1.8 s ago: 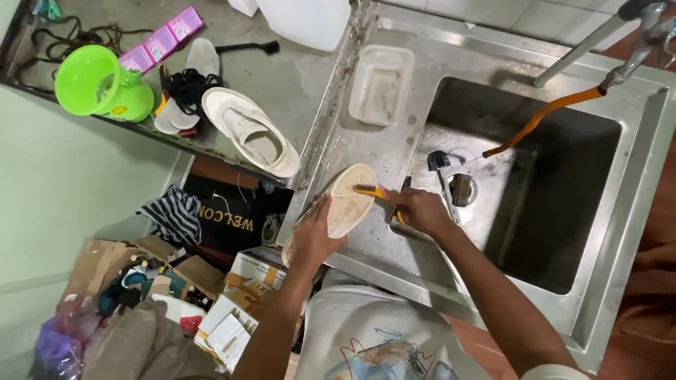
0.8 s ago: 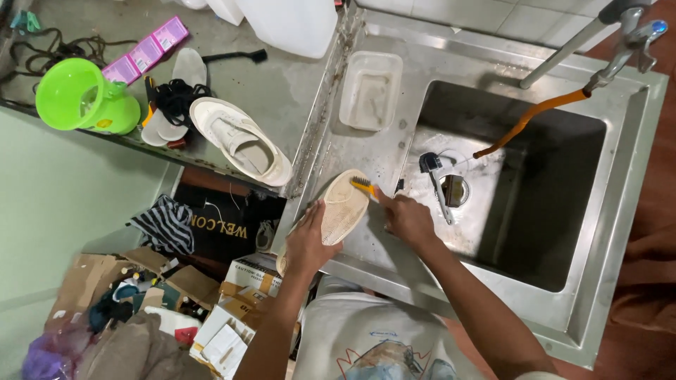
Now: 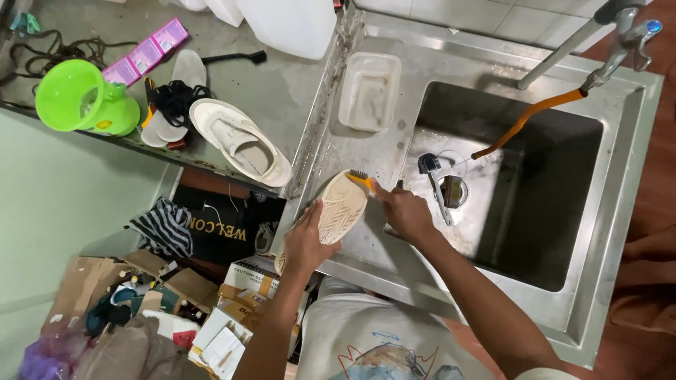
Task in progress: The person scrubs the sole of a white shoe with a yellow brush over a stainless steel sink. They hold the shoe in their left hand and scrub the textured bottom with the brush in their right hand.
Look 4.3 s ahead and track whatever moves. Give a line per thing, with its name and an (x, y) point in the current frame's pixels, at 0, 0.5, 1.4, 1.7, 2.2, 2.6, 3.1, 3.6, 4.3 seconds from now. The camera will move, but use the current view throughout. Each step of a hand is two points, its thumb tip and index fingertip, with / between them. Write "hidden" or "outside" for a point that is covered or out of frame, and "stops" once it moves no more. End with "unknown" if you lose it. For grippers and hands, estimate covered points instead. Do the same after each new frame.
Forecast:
yellow long-handled brush: (371, 186) (375, 187) (375, 188) (374, 184) (381, 200) (381, 208) (379, 196) (378, 214) (382, 207)
right hand: (387, 202)/(370, 186) (393, 206)/(375, 189) (392, 205)/(375, 188) (389, 204)/(376, 182) (389, 220)/(383, 195) (393, 232)/(384, 201) (389, 228)/(384, 200) (388, 241)/(382, 210) (388, 236)/(386, 207)

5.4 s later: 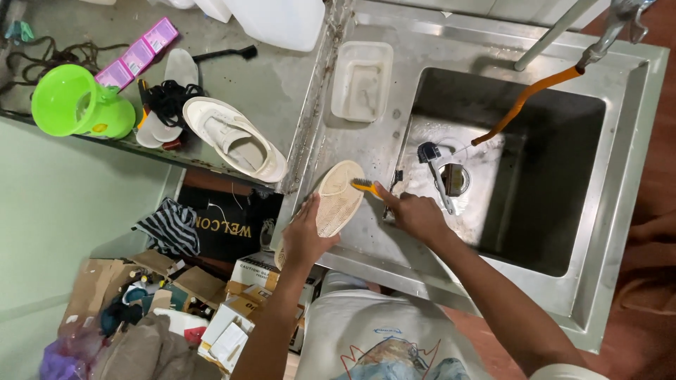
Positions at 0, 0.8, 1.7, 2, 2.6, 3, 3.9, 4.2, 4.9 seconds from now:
yellow long-handled brush: (375, 190) (366, 210) (359, 212) (349, 212) (368, 215) (367, 212) (369, 214) (368, 225) (375, 221)
right hand: (397, 211)/(375, 189) (383, 238)/(367, 209) (388, 223)/(363, 205) (378, 224)/(353, 207) (391, 228)/(367, 207) (389, 225)/(366, 206) (379, 231)/(370, 207) (381, 247)/(372, 219) (384, 235)/(378, 220)

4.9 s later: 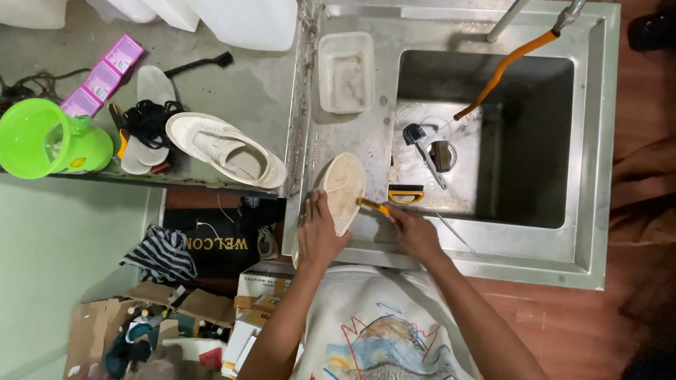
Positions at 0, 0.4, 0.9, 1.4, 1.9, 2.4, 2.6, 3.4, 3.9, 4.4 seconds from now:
yellow long-handled brush: (382, 209) (387, 206) (385, 185) (384, 186) (381, 182) (383, 179) (359, 191) (364, 206) (360, 190) (363, 194)
right hand: (393, 220)/(384, 207) (394, 196)/(394, 208) (393, 179)/(400, 190) (392, 179)/(398, 190) (391, 173)/(397, 183) (390, 172)/(397, 179) (371, 174)/(380, 182) (371, 221)/(368, 203) (381, 219)/(366, 185) (380, 219)/(368, 189)

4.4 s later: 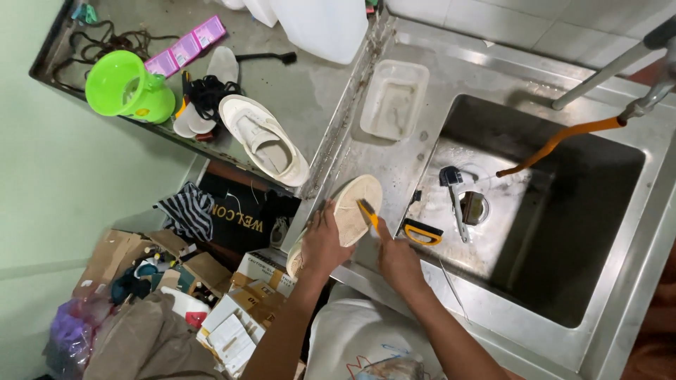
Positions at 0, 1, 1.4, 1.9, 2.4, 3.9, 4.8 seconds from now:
yellow long-handled brush: (374, 220) (379, 213) (376, 220) (370, 208) (371, 206) (383, 208) (390, 211)
right hand: (382, 249)/(380, 216) (379, 253)/(385, 217) (378, 253)/(383, 216) (372, 248)/(376, 212) (386, 226)/(374, 199) (396, 221)/(379, 198) (397, 218)/(400, 214)

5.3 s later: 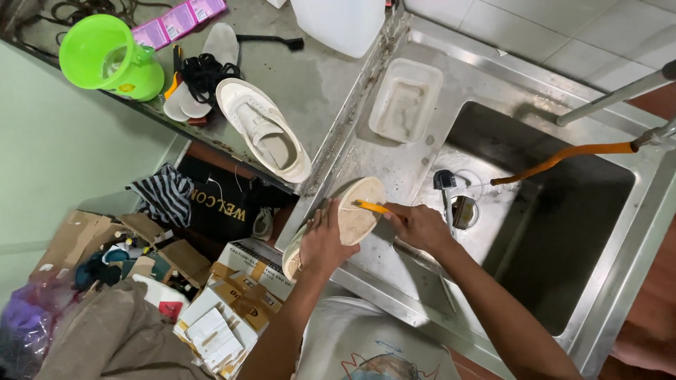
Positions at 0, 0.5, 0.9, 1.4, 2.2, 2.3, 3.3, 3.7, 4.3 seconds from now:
yellow long-handled brush: (379, 209) (368, 208) (368, 209) (370, 210) (374, 210) (370, 210) (384, 208) (383, 200) (362, 195)
right hand: (388, 215)/(381, 207) (374, 212)/(367, 204) (371, 214)/(376, 221) (365, 210)/(379, 227) (366, 210)/(384, 221) (365, 211)/(382, 219) (370, 206)/(396, 217) (372, 198)/(394, 206) (359, 200)/(373, 211)

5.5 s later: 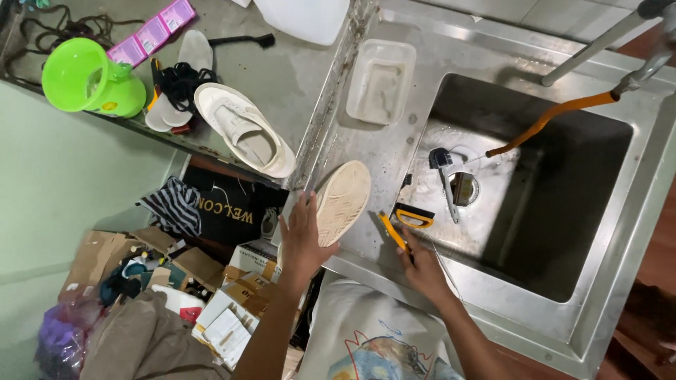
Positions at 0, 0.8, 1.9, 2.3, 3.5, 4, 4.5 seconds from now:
white shoe: (331, 213) (333, 212) (333, 210) (331, 213) (332, 207) (350, 194) (346, 200)
yellow long-handled brush: (397, 237) (364, 212) (363, 203) (362, 198) (370, 202) (376, 204) (376, 200)
left hand: (336, 244)/(317, 191) (341, 235)/(321, 194) (338, 237)/(319, 196) (339, 240)/(319, 197) (339, 238)/(318, 195) (351, 229)/(332, 189) unknown
right hand: (402, 254)/(402, 229) (373, 232)/(363, 210) (371, 220)/(363, 201) (373, 218)/(364, 196) (377, 221)/(370, 200) (384, 224)/(382, 204) unknown

